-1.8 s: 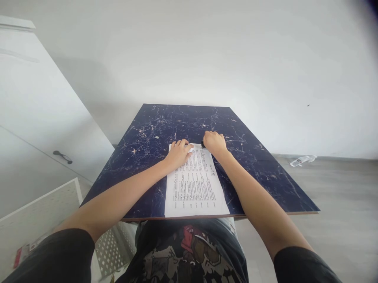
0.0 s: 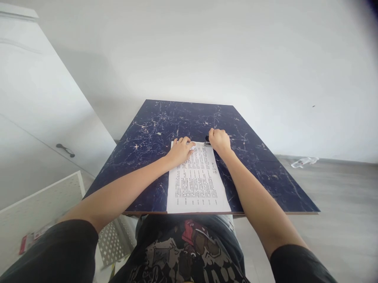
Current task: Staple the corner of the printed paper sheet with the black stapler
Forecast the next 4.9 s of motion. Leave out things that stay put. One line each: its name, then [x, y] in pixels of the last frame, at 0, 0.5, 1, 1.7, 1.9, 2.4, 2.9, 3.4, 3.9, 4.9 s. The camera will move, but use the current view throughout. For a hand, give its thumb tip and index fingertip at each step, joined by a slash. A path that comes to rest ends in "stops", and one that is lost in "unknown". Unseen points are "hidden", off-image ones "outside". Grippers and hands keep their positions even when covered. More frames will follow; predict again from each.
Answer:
black stapler: [213, 141] [218, 140] [222, 142] [220, 142] [221, 142] [223, 141] [216, 140] [198, 148] stops
printed paper sheet: [196, 176] [196, 176] [196, 176] [196, 176] [196, 176] [197, 175] [194, 170] stops
left hand: [192, 150]/[195, 146] [192, 150]/[195, 146] [187, 153]/[200, 149] [186, 154]/[203, 148] [185, 154]/[202, 149] [195, 158]/[202, 151] [195, 155]/[198, 148] [195, 157]/[195, 144] [195, 157]/[196, 143] [183, 155]/[187, 145]
right hand: [212, 129]/[211, 137] [218, 129]/[218, 136] [224, 130]/[223, 136] [222, 129]/[223, 136] [221, 129]/[222, 137] [215, 139]/[222, 142] [212, 140]/[213, 139] [197, 148]/[195, 147] [199, 136]/[197, 139] [211, 139]/[205, 139]

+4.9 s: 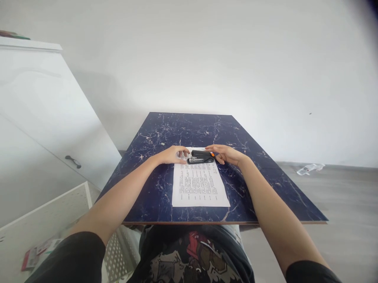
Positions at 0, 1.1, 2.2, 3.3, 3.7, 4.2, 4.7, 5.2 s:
black stapler: [201, 156] [201, 156] [201, 157] [202, 156] [202, 157] [203, 144] [198, 146] [195, 150]
left hand: [186, 163]/[190, 154] [186, 161]/[189, 157] [186, 163]/[188, 158] [182, 165]/[178, 162] [182, 165]/[178, 162] [185, 147]/[183, 145] [190, 152]/[182, 151] [188, 151]/[180, 150]
right hand: [212, 148]/[206, 148] [211, 155]/[203, 153] [211, 155]/[203, 153] [211, 154]/[204, 153] [206, 163]/[204, 158] [209, 147]/[206, 141] [208, 147]/[200, 145] [203, 152]/[194, 151]

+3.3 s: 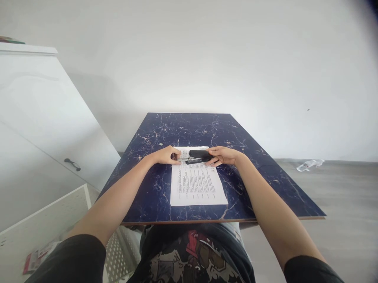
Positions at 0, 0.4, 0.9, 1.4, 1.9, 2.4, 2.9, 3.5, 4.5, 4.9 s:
black stapler: [200, 156] [200, 156] [201, 144] [195, 145] [192, 149] [193, 148] [201, 142] [197, 149] [200, 149] [196, 151]
left hand: [180, 165]/[176, 162] [180, 164]/[176, 162] [182, 147]/[180, 145] [187, 151]/[179, 151] [185, 151]/[177, 150] [184, 150]/[177, 149] [168, 138]/[167, 136] [172, 142]/[171, 133] [188, 144]/[191, 143] [192, 151]/[198, 146]
right hand: [209, 153]/[202, 152] [204, 162]/[202, 157] [206, 146]/[204, 141] [205, 146]/[197, 144] [200, 152]/[191, 151] [202, 149]/[193, 147] [203, 148]/[207, 147] [199, 154]/[202, 151] [199, 146]/[193, 142] [194, 152]/[188, 150]

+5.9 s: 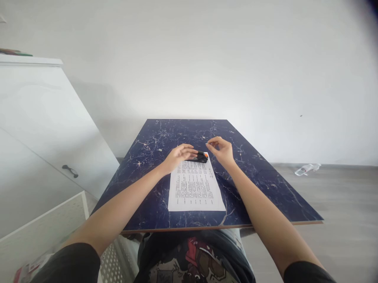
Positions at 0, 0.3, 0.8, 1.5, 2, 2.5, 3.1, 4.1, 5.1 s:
left hand: [189, 154]/[193, 149] [166, 148]/[169, 147] [160, 155]/[163, 151] [175, 149]/[178, 148] [181, 152]/[184, 149] [179, 149]/[180, 149] [176, 145]/[177, 145] [179, 146]/[180, 147] [181, 155]/[185, 154]
right hand: [208, 146]/[208, 145] [226, 147]/[224, 146] [226, 150]/[221, 146] [221, 148]/[217, 146] [208, 151]/[204, 151] [209, 151]/[205, 151] [209, 151]/[205, 151] [208, 151]/[204, 151] [212, 153]/[204, 155]

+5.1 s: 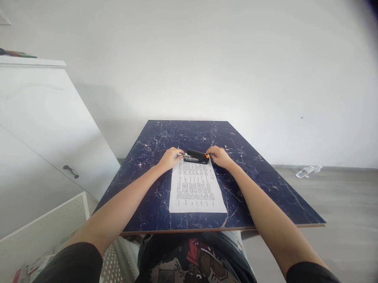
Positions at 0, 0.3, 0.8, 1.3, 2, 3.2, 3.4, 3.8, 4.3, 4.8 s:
right hand: [213, 154]/[205, 156] [213, 155]/[205, 156] [212, 155]/[205, 156] [212, 155]/[205, 157] [212, 155]/[205, 157] [204, 162]/[201, 154] stops

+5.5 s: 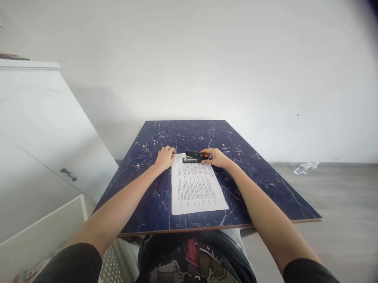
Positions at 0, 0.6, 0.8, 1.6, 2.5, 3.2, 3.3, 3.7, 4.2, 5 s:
black stapler: [196, 157] [215, 157] [227, 157] [238, 157] [238, 157] [238, 157] [238, 157] [230, 155] [180, 159] [169, 160]
printed paper sheet: [196, 182] [218, 182] [231, 181] [244, 179] [244, 179] [244, 179] [244, 179] [228, 175] [173, 183] [161, 184]
left hand: [174, 154]/[175, 155] [174, 155]/[176, 154] [174, 155]/[175, 154] [174, 155]/[175, 154] [174, 155]/[175, 154] [174, 156]/[175, 154] [174, 156]/[175, 154] [197, 175]/[203, 180] [216, 268]/[212, 269] [223, 267]/[210, 268]
right hand: [203, 162]/[199, 155] [224, 161]/[221, 157] [237, 162]/[232, 156] [182, 168]/[190, 170] [182, 173]/[190, 174] [238, 156]/[235, 146] [246, 160]/[239, 152] [236, 159]/[230, 154] [185, 161]/[179, 153] [201, 144]/[201, 140]

